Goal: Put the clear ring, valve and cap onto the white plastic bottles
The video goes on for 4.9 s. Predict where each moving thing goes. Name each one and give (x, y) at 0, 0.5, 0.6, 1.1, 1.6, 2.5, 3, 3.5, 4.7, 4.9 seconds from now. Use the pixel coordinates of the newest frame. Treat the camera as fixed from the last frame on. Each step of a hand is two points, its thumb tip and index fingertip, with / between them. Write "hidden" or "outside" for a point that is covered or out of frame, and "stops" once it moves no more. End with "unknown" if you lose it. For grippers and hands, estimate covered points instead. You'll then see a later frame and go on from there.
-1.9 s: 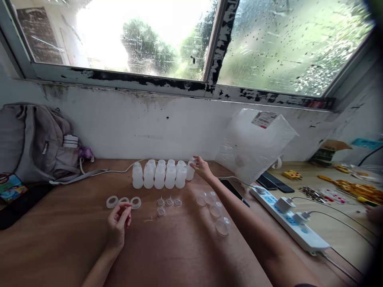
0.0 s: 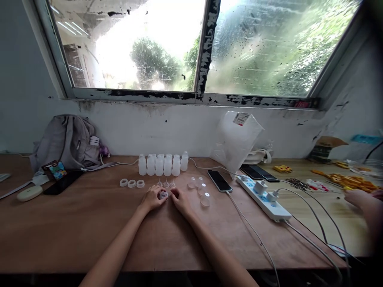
clear plastic screw ring: (162, 195) (162, 195) (162, 195) (165, 191) (170, 188) (166, 186) stops
left hand: (167, 197)/(167, 193) (165, 197)/(165, 193) (166, 197)/(166, 193) (164, 186)/(165, 190) (169, 190)/(169, 187) (164, 184)/(166, 187) stops
right hand: (174, 194)/(170, 191) (174, 194)/(170, 192) (174, 194)/(170, 192) (172, 193)/(168, 189) (172, 187)/(171, 190) (167, 185)/(166, 188) stops

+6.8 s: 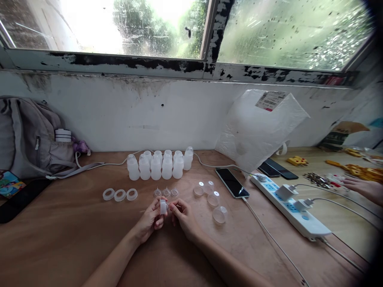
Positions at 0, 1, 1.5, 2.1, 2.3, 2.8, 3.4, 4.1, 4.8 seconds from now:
white plastic baby bottle: (178, 154) (178, 154) (178, 154) (178, 154) (178, 154) (178, 154) (178, 154) (178, 155) (178, 140)
clear plastic screw ring: (163, 207) (163, 211) (165, 211) (165, 212) (164, 211) (161, 211) (170, 210) (180, 205) (178, 204)
clear silicone nipple valve: (168, 207) (163, 210) (165, 210) (169, 209) (168, 209) (166, 210) (173, 209) (179, 202) (178, 202)
left hand: (166, 206)/(166, 200) (163, 208)/(163, 207) (165, 214)/(166, 206) (166, 216)/(165, 203) (171, 222)/(167, 202) (168, 215)/(166, 206) (172, 214)/(169, 203) (179, 145)/(177, 143) (179, 134)/(178, 136)
right hand: (171, 203)/(170, 209) (167, 212)/(167, 205) (169, 211)/(168, 210) (172, 206)/(171, 207) (172, 207)/(172, 207) (170, 208)/(170, 209) (179, 204)/(178, 209) (184, 194)/(183, 200) (183, 195)/(181, 200)

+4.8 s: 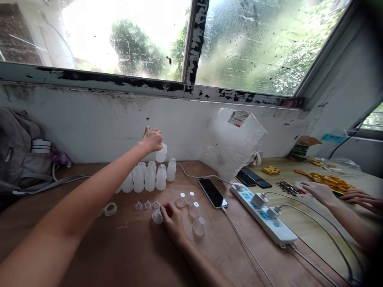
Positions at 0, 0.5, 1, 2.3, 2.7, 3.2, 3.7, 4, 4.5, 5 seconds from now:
white plastic baby bottle: (160, 151) (145, 214) (143, 221) (141, 221) (140, 221) (139, 224) (138, 222) (139, 223) (147, 226) (153, 239)
clear plastic screw ring: (157, 216) hidden hidden (156, 213) (156, 214) (156, 220) (154, 217) (155, 219) (158, 214) (165, 224)
clear silicone nipple valve: (157, 214) hidden hidden (162, 211) (161, 212) (162, 217) (160, 216) (161, 218) (162, 210) (170, 219)
left hand: (161, 145)/(160, 147) (147, 196)/(143, 202) (147, 205)/(149, 200) (141, 228)/(140, 217) (140, 227)/(139, 216) (141, 230)/(141, 220) (138, 225)/(139, 218) (139, 225)/(140, 219) (153, 236)/(151, 223) (157, 249)/(155, 231)

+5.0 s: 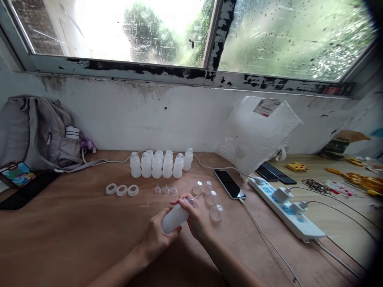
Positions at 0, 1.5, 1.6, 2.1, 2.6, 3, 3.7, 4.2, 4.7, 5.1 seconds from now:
white plastic baby bottle: (174, 218) (158, 200) (158, 200) (159, 202) (160, 204) (165, 213) (166, 215) (167, 215) (164, 206) (175, 157)
clear plastic screw ring: (186, 206) (172, 195) (173, 196) (175, 198) (176, 201) (182, 213) (182, 216) (183, 216) (179, 202) (193, 154)
clear silicone nipple valve: (191, 203) (178, 194) (179, 194) (180, 197) (182, 200) (188, 213) (189, 217) (189, 216) (185, 200) (198, 154)
clear plastic dome cap: (197, 188) (183, 193) (182, 194) (181, 197) (183, 200) (190, 213) (190, 217) (190, 216) (186, 200) (199, 154)
left hand: (179, 226)/(176, 212) (161, 207)/(157, 197) (161, 208)/(158, 197) (162, 209)/(159, 198) (163, 212)/(160, 199) (165, 223)/(165, 206) (167, 225)/(166, 208) (167, 225)/(166, 209) (164, 216)/(162, 201) (154, 201)/(148, 185)
right hand: (180, 199)/(180, 200) (189, 192)/(186, 185) (187, 193)/(185, 186) (184, 197)/(184, 194) (186, 194)/(182, 190) (186, 190)/(179, 203) (183, 194)/(180, 207) (183, 195)/(180, 206) (187, 190)/(184, 198) (197, 156)/(196, 150)

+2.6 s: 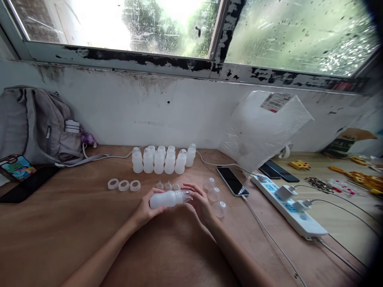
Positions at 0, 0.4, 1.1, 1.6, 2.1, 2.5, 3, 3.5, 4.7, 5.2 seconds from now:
white plastic baby bottle: (163, 200) (168, 209) (170, 211) (170, 211) (167, 202) (179, 153) (181, 147) stops
clear plastic screw ring: (179, 197) (185, 209) (186, 213) (186, 212) (182, 198) (198, 150) hidden hidden (182, 147) (182, 147)
clear silicone nipple valve: (186, 196) (192, 209) (192, 213) (193, 213) (189, 197) (204, 151) hidden hidden hidden hidden
clear plastic dome cap: (187, 196) (193, 209) (194, 213) (194, 213) (190, 197) (205, 151) hidden hidden (182, 144) (182, 144)
clear plastic screw ring: (135, 186) (135, 186) (135, 186) (135, 186) (135, 186) (135, 186) (135, 186) (135, 186) (158, 195) (162, 198)
clear silicone nipple valve: (176, 186) (176, 186) (176, 186) (176, 186) (176, 186) (176, 186) (176, 186) (176, 186) (168, 194) (165, 200)
left hand: (166, 208)/(163, 195) (169, 219)/(168, 202) (170, 222)/(170, 205) (171, 222)/(170, 205) (167, 212)/(165, 198) (157, 197)/(151, 181) (148, 194)/(150, 182) (147, 194)/(148, 183) (160, 199)/(160, 187) (165, 203)/(163, 191)
right hand: (190, 191)/(186, 186) (190, 186)/(183, 199) (187, 191)/(184, 203) (187, 191)/(183, 203) (191, 187)/(188, 194) (204, 152)/(202, 146) (182, 136)/(183, 132) (180, 146)/(181, 142) (174, 193)/(171, 188) (169, 209)/(164, 194)

